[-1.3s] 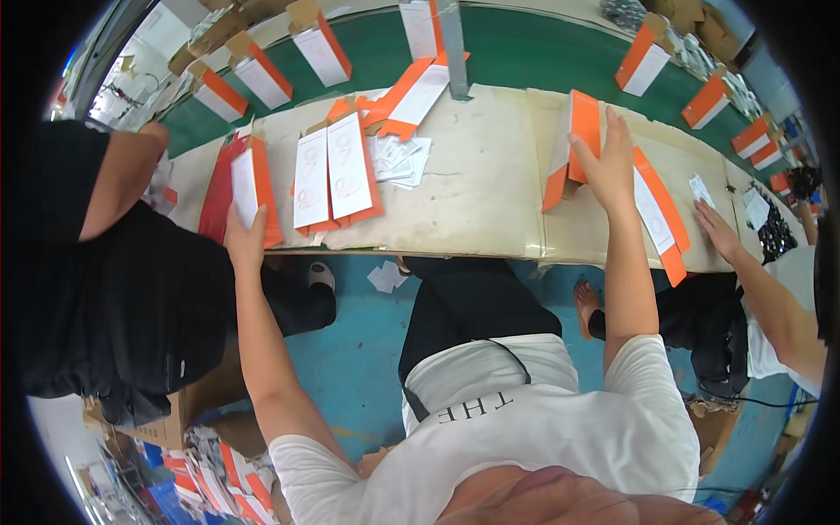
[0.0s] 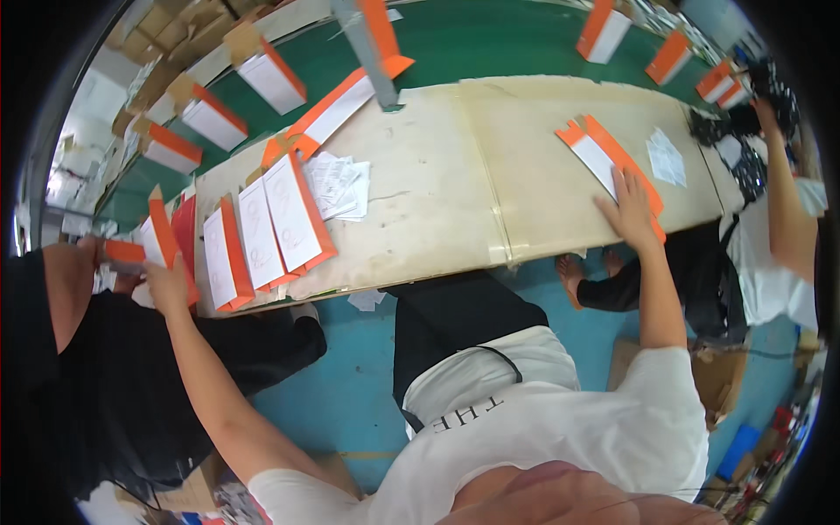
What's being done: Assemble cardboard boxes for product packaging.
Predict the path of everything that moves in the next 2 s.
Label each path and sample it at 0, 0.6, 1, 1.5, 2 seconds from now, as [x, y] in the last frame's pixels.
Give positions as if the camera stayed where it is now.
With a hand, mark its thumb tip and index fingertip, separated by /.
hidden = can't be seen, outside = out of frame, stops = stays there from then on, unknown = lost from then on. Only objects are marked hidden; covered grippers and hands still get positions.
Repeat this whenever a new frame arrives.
orange and white assembled box: [167, 247] [166, 222] [166, 222] hidden hidden
flat orange and white carton: [336, 110] [339, 112] [315, 102] [413, 257] [436, 273]
left hand: [174, 252]/[148, 262] [329, 228]/[312, 202] [309, 224]/[291, 201] [407, 308]/[375, 272] [392, 307]/[365, 262]
right hand: [602, 198]/[621, 166] [342, 116]/[331, 102] [349, 109]/[323, 95] [453, 242]/[438, 183] [473, 242]/[455, 224]

